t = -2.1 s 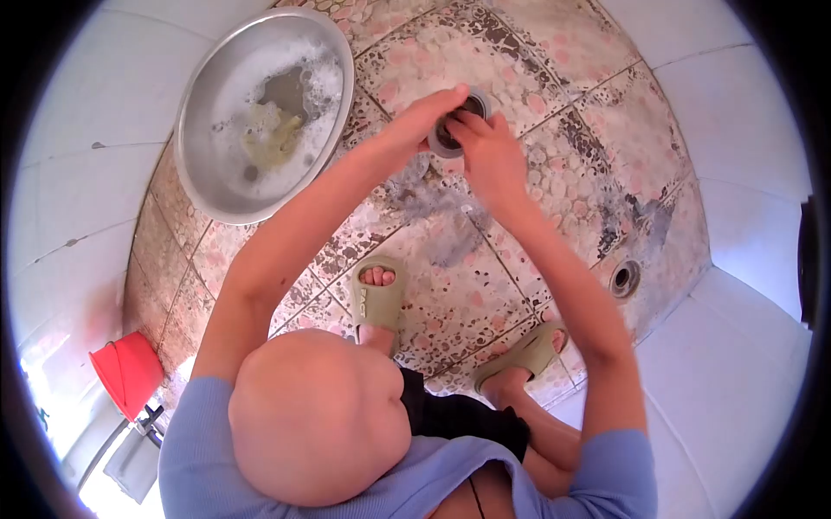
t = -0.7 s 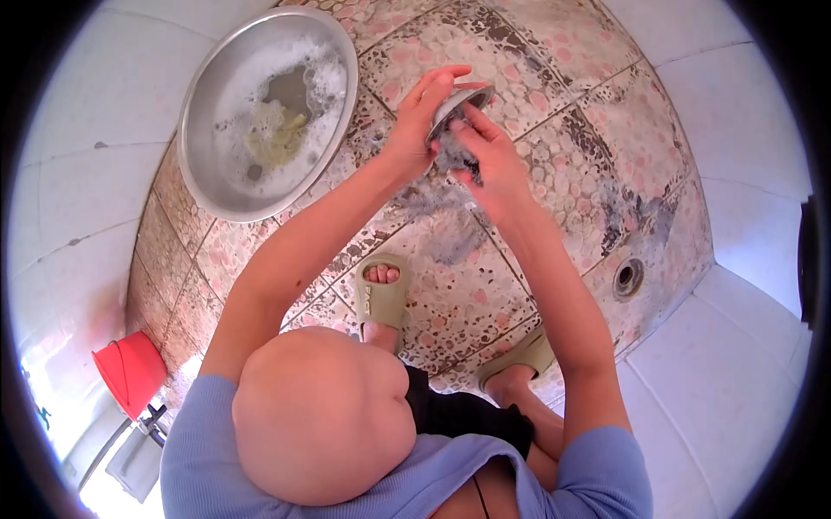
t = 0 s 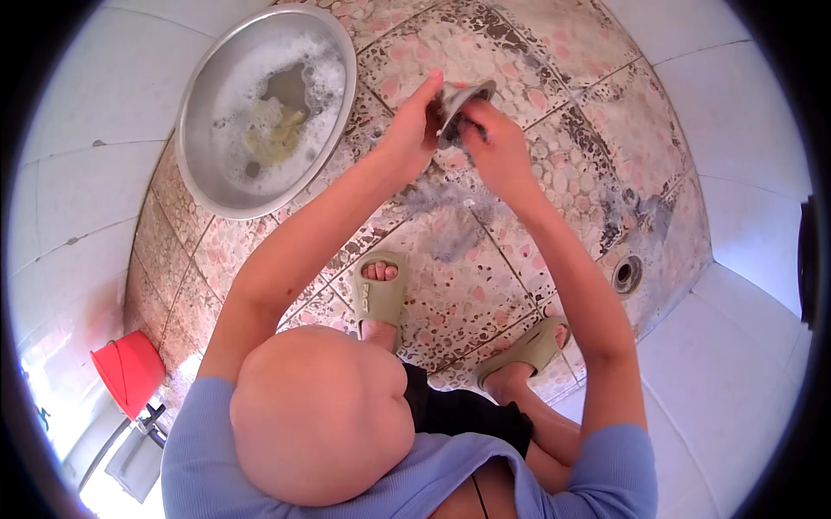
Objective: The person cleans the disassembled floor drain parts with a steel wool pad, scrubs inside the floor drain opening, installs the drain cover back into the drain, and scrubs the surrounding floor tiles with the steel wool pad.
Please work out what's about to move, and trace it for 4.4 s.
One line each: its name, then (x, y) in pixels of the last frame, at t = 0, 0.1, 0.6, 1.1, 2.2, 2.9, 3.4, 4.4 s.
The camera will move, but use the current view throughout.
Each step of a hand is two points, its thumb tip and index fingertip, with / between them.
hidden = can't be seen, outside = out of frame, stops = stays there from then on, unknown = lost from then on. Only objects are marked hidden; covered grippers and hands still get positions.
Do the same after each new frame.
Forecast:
metal drain cup insert: (462, 109) (458, 105) (452, 105) (451, 114) (458, 93) (421, 81) (478, 94) (482, 95)
steel wool pad: (461, 131) (464, 148) (451, 106) (442, 132) (503, 126) (528, 117) (550, 110) (553, 119)
left hand: (436, 73)/(463, 84) (438, 74)/(468, 81) (426, 77)/(459, 88) (435, 79)/(471, 91) (324, 61)/(337, 71) (379, 65)/(385, 48) (450, 101)/(463, 81) (447, 77)/(468, 81)
right hand: (465, 125)/(450, 106) (460, 129)/(446, 113) (473, 130)/(446, 105) (448, 140)/(433, 113) (488, 94)/(499, 119) (447, 79)/(459, 102) (515, 92)/(528, 113) (523, 93)/(530, 106)

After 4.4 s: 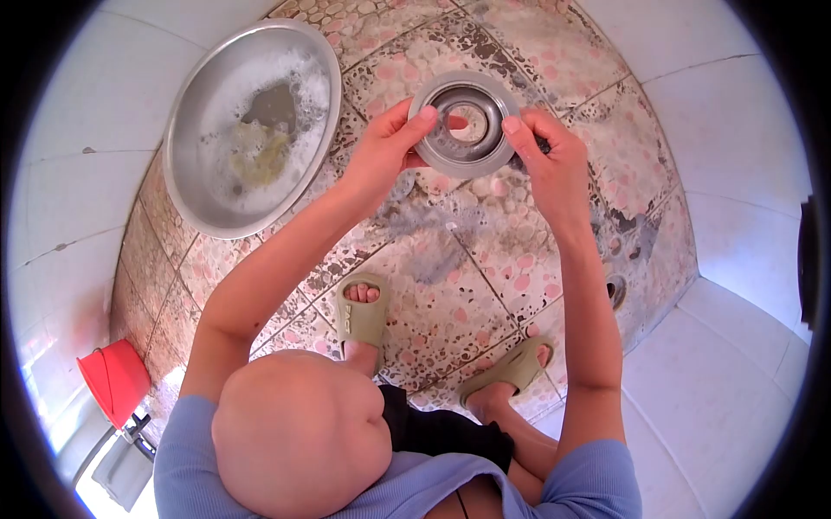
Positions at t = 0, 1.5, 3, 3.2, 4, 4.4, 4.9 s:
metal drain cup insert: (464, 123) (447, 139) (442, 157) (442, 172) (444, 194) (439, 190) (438, 174)
steel wool pad: (535, 148) (458, 118) (468, 135) (469, 146) (438, 164) (438, 164) (453, 156)
left hand: (429, 104)/(451, 107) (443, 114)/(476, 130) (436, 162)/(447, 132) (435, 175)/(449, 148) (432, 189)/(449, 188) (428, 179)/(445, 179) (424, 180)/(437, 165)
right hand: (506, 121)/(513, 134) (450, 108)/(455, 94) (457, 136)/(473, 136) (457, 152)/(465, 141) (446, 159)/(446, 146) (445, 162)/(444, 149) (453, 158)/(450, 145)

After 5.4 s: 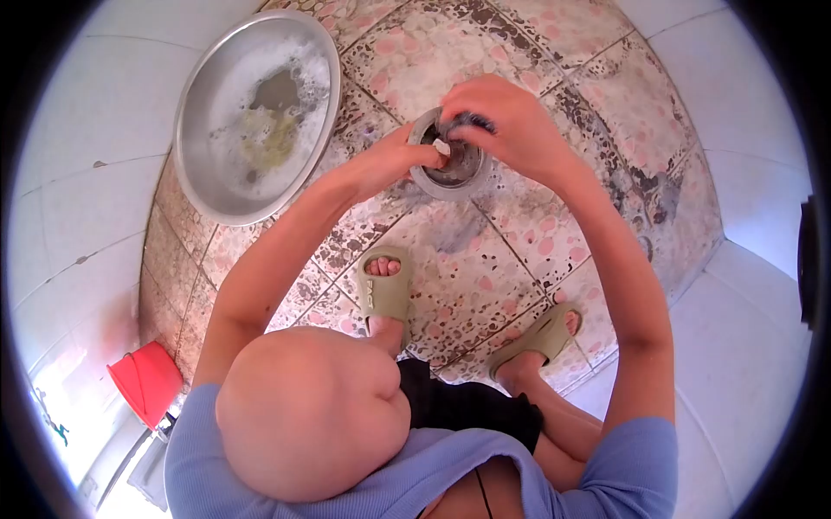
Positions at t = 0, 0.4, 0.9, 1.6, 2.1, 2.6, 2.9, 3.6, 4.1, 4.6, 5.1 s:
metal drain cup insert: (448, 154) (443, 165) (441, 176) (450, 161) (444, 151) (444, 157) (433, 128) (441, 117) (440, 132) (435, 142) (429, 134)
steel wool pad: (467, 123) (436, 147) (427, 140) (453, 127) (440, 134) (434, 132) (469, 112) (467, 114) (434, 97) (444, 97) (455, 97)
left hand: (444, 161)/(453, 131) (443, 170)/(456, 140) (442, 165)/(451, 129) (445, 169)/(460, 145) (434, 162)/(446, 137) (434, 157)/(444, 136) (427, 136)/(435, 95) (434, 132)/(443, 88) (425, 140)/(441, 129) (427, 142)/(443, 145) (425, 141)/(426, 118)
right hand: (462, 127)/(454, 115) (433, 143)/(425, 135) (421, 146)/(415, 131) (440, 133)/(430, 123) (454, 134)/(445, 122) (436, 131)/(434, 117) (449, 109)/(463, 100) (448, 108)/(461, 104) (435, 100)/(437, 81) (419, 118)/(415, 96) (433, 113)/(435, 97)

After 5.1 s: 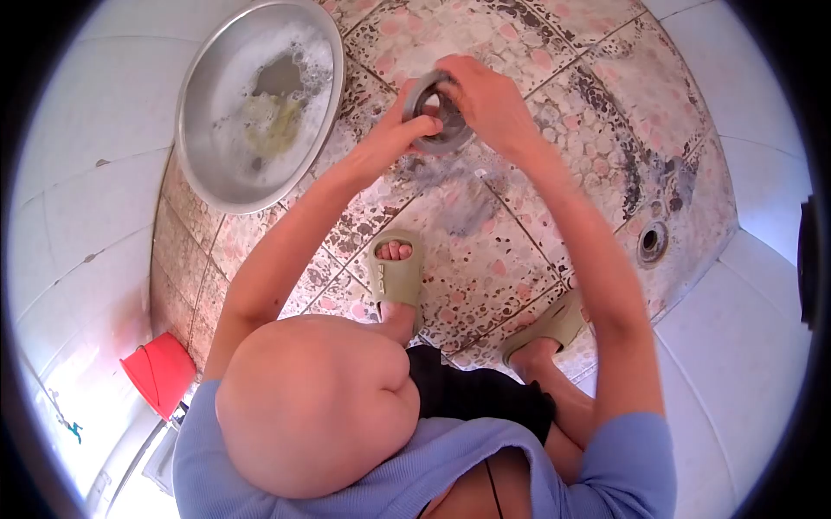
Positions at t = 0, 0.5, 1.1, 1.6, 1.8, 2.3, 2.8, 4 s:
metal drain cup insert: (438, 113) (439, 86) (433, 88) (430, 87) (431, 85) (422, 57) (418, 42) (441, 53)
steel wool pad: (464, 74) (473, 75) (453, 56) (433, 137) (430, 143) (464, 105) (432, 86) (477, 109)
left hand: (434, 120)/(434, 97) (425, 100)/(436, 69) (421, 97)/(434, 67) (417, 99)/(434, 58) (425, 96)/(433, 57) (298, 17)/(313, 8) (386, 35)/(397, 36) (444, 50)/(442, 34)
right hand: (441, 92)/(442, 75) (452, 66)/(463, 69) (435, 61)/(449, 39) (430, 86)/(411, 84) (423, 94)/(413, 87) (453, 66)/(460, 72) (427, 57)/(436, 60) (470, 74)/(484, 69)

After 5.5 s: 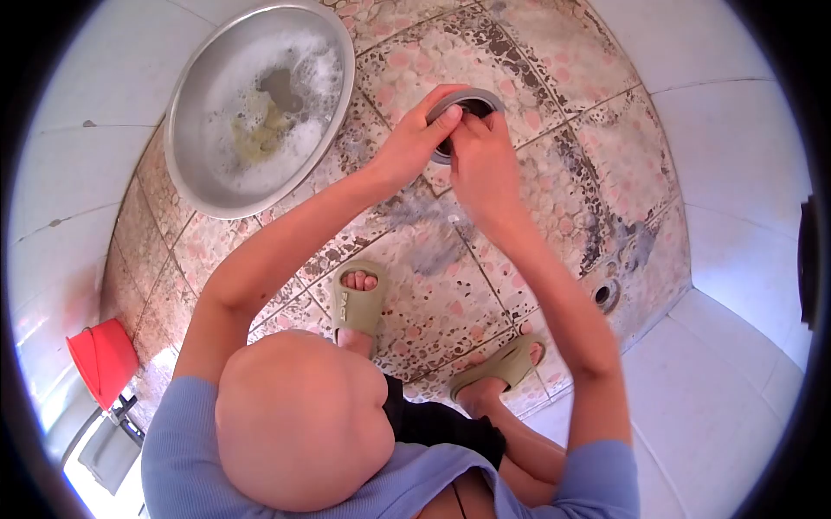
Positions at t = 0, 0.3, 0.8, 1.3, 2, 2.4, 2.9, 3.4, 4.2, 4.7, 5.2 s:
metal drain cup insert: (465, 119) (455, 123) (455, 139) (454, 149) (447, 140) (452, 153) (461, 143) (449, 130) (445, 128) (452, 121) (460, 130)
steel wool pad: hidden hidden (451, 183) (448, 171) (443, 155) (484, 172) (522, 119) (471, 153) (483, 156) (481, 157) (495, 150)
left hand: (466, 105)/(471, 90) (461, 101)/(469, 98) (452, 93)/(455, 109) (451, 95)/(450, 130) (439, 104)/(439, 129) (443, 111)/(458, 133) (443, 133)/(453, 134) (437, 128)/(437, 129) (444, 132)/(433, 128) (448, 137)/(436, 134) (431, 120)/(444, 142)
right hand: (451, 149)/(445, 125) (462, 152)/(449, 131) (461, 131)/(446, 120) (450, 163)/(448, 147) (433, 161)/(432, 145) (457, 161)/(447, 148) (508, 120)/(515, 107) (466, 164)/(469, 145) (459, 157)/(466, 144) (466, 148)/(473, 139) (479, 149)/(488, 133)

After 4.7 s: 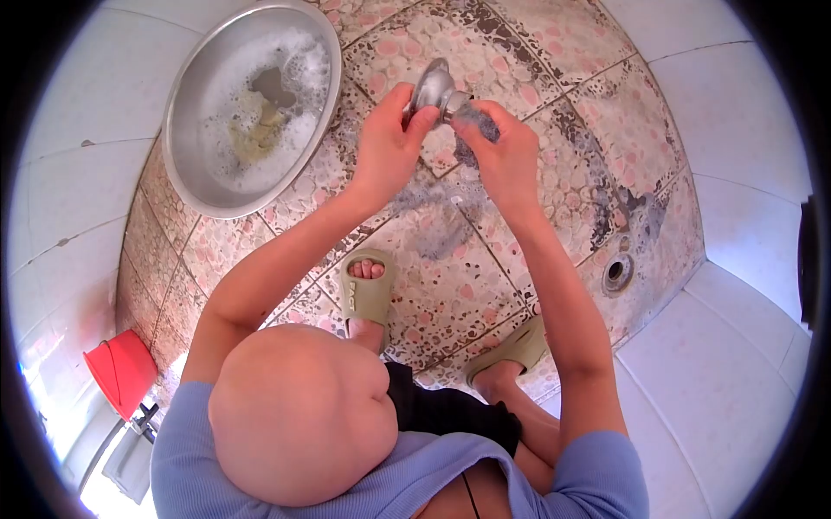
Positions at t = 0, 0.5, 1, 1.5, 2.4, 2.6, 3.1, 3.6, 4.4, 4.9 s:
metal drain cup insert: (435, 96) (444, 104) (443, 98) (442, 98) (420, 114) (422, 127) (396, 107) (421, 82) (398, 72) (398, 72)
steel wool pad: (474, 132) (488, 124) (479, 153) (468, 139) (461, 124) (507, 119) (551, 260) (615, 297) (454, 148) (478, 137)
round perforated drain cover: (403, 185) (403, 185) (403, 185) (403, 185) (403, 185) (403, 185) (403, 185) (403, 185) (405, 152) (406, 135)
left hand: (438, 115)/(425, 113) (417, 99)/(435, 120) (436, 134)/(449, 107) (448, 102)/(434, 100) (388, 90)/(419, 98) (391, 97)/(420, 114) (402, 114)/(403, 107) (401, 105)/(410, 79) (388, 156)/(378, 148) (390, 124)/(389, 89)
right hand: (457, 125)/(465, 115) (470, 124)/(479, 108) (479, 106)/(464, 107) (453, 132)/(455, 124) (445, 157)/(433, 143) (493, 124)/(485, 108) (537, 245)/(529, 231) (619, 297)/(617, 283) (441, 158)/(436, 146) (449, 149)/(450, 145)

